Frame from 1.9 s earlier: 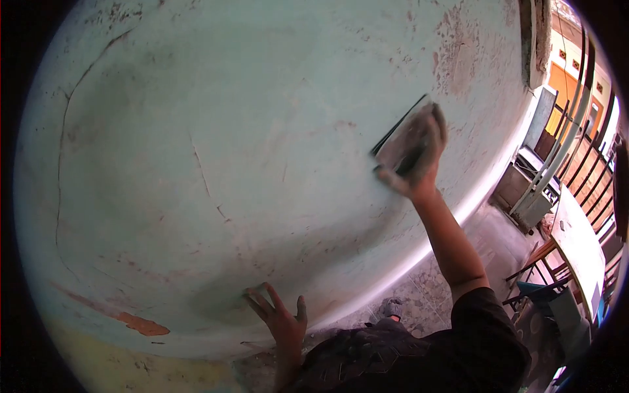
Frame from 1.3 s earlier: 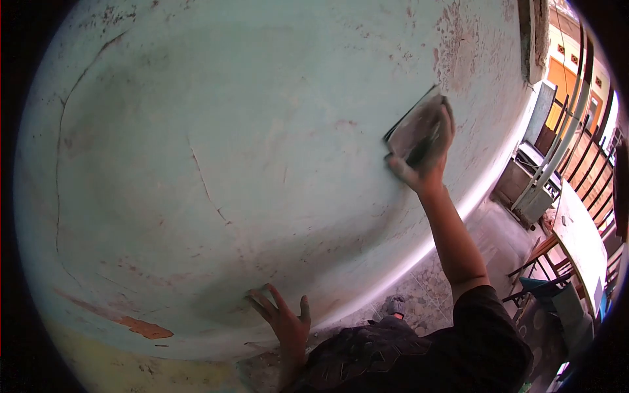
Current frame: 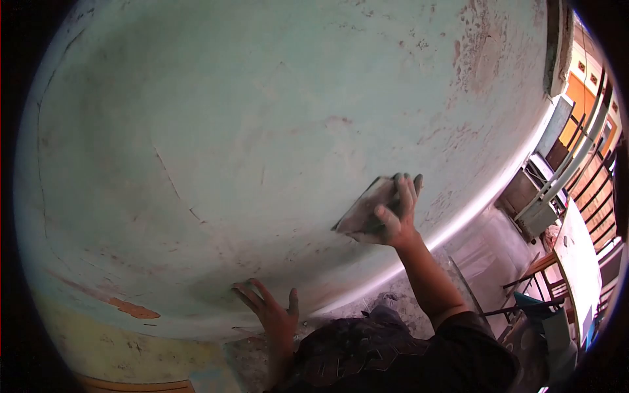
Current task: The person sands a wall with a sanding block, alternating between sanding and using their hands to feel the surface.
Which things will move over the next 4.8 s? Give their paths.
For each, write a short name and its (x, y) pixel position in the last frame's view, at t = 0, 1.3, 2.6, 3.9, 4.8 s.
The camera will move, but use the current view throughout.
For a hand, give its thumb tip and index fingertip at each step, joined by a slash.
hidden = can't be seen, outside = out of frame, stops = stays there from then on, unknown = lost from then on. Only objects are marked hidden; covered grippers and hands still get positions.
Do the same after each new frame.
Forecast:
folded sandpaper sanding block: (368, 211) (444, 174) (465, 147) (307, 281) (180, 282)
left hand: (294, 291)/(251, 278) (315, 256)/(272, 265) (314, 285)/(284, 275) (267, 317)/(239, 285) (214, 277)/(159, 284)
right hand: (357, 226)/(392, 192) (446, 181)/(464, 158) (458, 152)/(477, 141) (354, 261)/(286, 262) (382, 276)/(375, 249)

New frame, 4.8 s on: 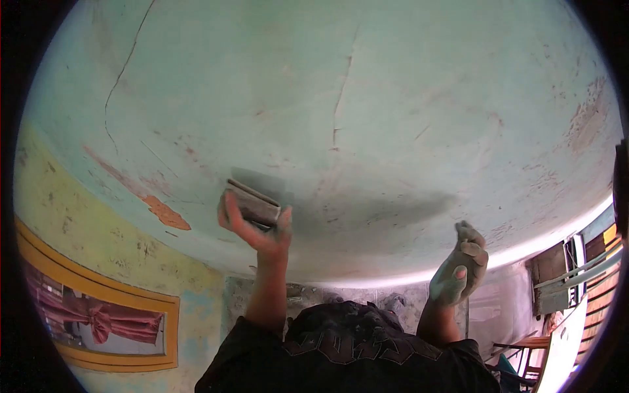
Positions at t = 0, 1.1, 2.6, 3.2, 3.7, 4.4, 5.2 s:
folded sandpaper sanding block: (254, 204) (253, 164) (282, 171) (340, 166) (265, 194) (294, 183) (310, 206)
left hand: (294, 212)/(227, 198) (297, 173)/(224, 171) (321, 173)/(258, 164) (342, 162)/(293, 150) (320, 217)/(248, 193) (328, 193)/(279, 177) (334, 214)/(290, 203)
right hand: (462, 270)/(460, 244) (423, 221)/(458, 209) (432, 191)/(469, 168) (428, 197)/(459, 173) (429, 201)/(456, 179) (431, 205)/(455, 184) (485, 208)/(509, 199)

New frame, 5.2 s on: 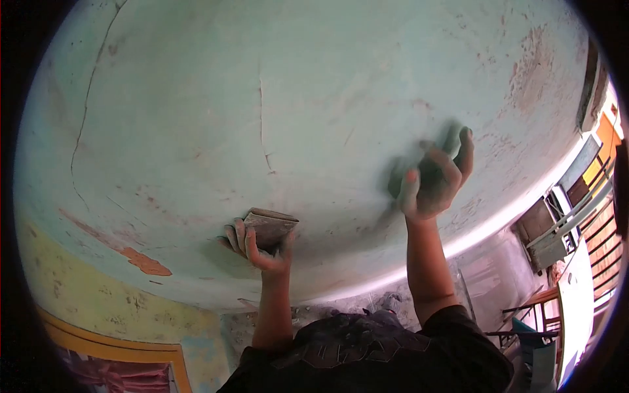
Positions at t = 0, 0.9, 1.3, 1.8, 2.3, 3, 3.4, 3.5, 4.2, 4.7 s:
left hand: (294, 231)/(249, 230) (295, 235)/(252, 233) (295, 233)/(254, 233) (295, 233)/(257, 232) (295, 233)/(257, 233) (299, 235)/(264, 234) (297, 235)/(263, 235) (297, 235)/(264, 235) (299, 238)/(264, 238) (291, 238)/(257, 238)
right hand: (432, 190)/(455, 175) (468, 156)/(505, 116) (492, 119)/(506, 80) (446, 161)/(481, 109) (377, 165)/(421, 109) (335, 268)/(337, 227) (350, 235)/(373, 226) (352, 233)/(375, 225) (366, 246)/(388, 241) (393, 225)/(411, 227)

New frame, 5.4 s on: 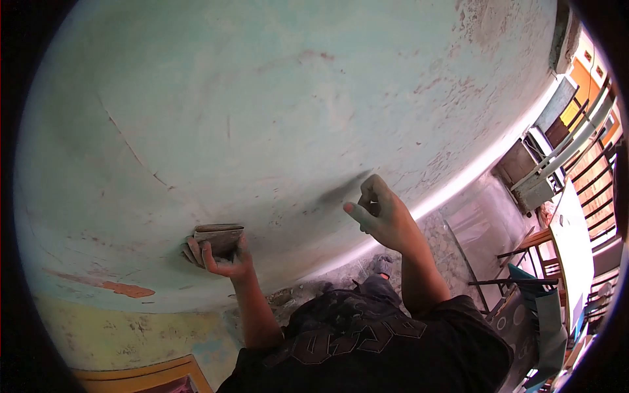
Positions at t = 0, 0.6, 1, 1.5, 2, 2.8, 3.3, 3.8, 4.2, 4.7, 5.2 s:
folded sandpaper sanding block: (219, 240) (219, 238) (221, 236) (227, 238) (229, 236) stops
left hand: (239, 232)/(202, 243) (238, 231)/(204, 243) (245, 233)/(206, 244) (247, 234)/(211, 245) (251, 235)/(212, 244) stops
right hand: (346, 206)/(370, 203) (338, 219)/(361, 205) (337, 222)/(360, 209) (319, 243)/(339, 228) (299, 292)/(302, 275) (286, 287)/(288, 269) (283, 287)/(286, 270) (287, 292)/(290, 275) (285, 290)/(288, 274) (287, 292)/(290, 276) (282, 296)/(280, 280)

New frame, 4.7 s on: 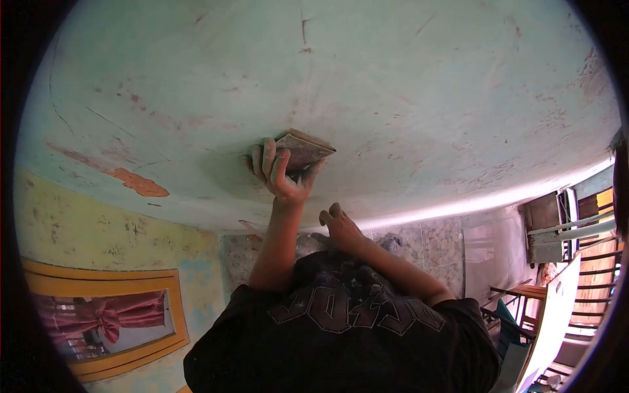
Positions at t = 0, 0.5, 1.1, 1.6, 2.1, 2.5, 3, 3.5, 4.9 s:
right hand: (317, 235)/(326, 219) (309, 238)/(314, 221) (301, 232)/(297, 213) (296, 231)/(294, 209) (295, 232)/(297, 210) (306, 248)/(305, 223) (308, 237)/(307, 199) stops

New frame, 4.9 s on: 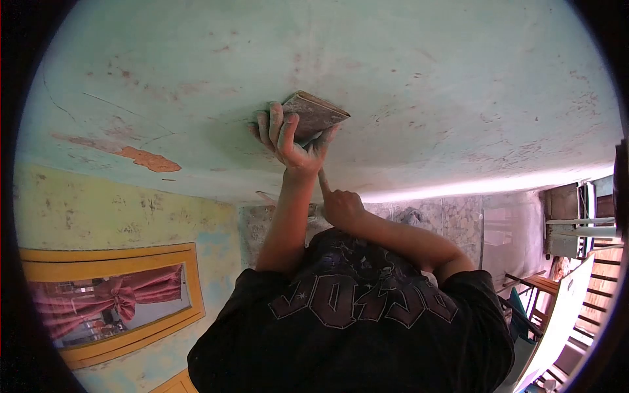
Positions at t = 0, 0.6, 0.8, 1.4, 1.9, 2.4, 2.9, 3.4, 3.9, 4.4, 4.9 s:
folded sandpaper sanding block: (314, 114) (315, 115) (316, 115) (316, 116) (316, 115) (316, 115) (309, 121) (327, 62) (454, 84) (523, 58) (520, 54)
left hand: (338, 129)/(293, 119) (339, 128)/(294, 119) (337, 128)/(291, 118) (336, 127)/(292, 117) (339, 128)/(295, 118) (340, 128)/(295, 118) (338, 127)/(292, 120) (379, 84)/(307, 71) (460, 83)/(423, 67) (528, 80)/(521, 48) (534, 87)/(515, 57)
right hand: (328, 209)/(323, 170) (323, 206)/(324, 180) (320, 200)/(327, 173) (318, 197)/(324, 174) (320, 193)/(324, 176) (320, 196)/(327, 174) (356, 213)/(366, 203) (544, 159)/(557, 156) (571, 134)/(587, 126) (560, 133)/(580, 121) (562, 136)/(579, 123)

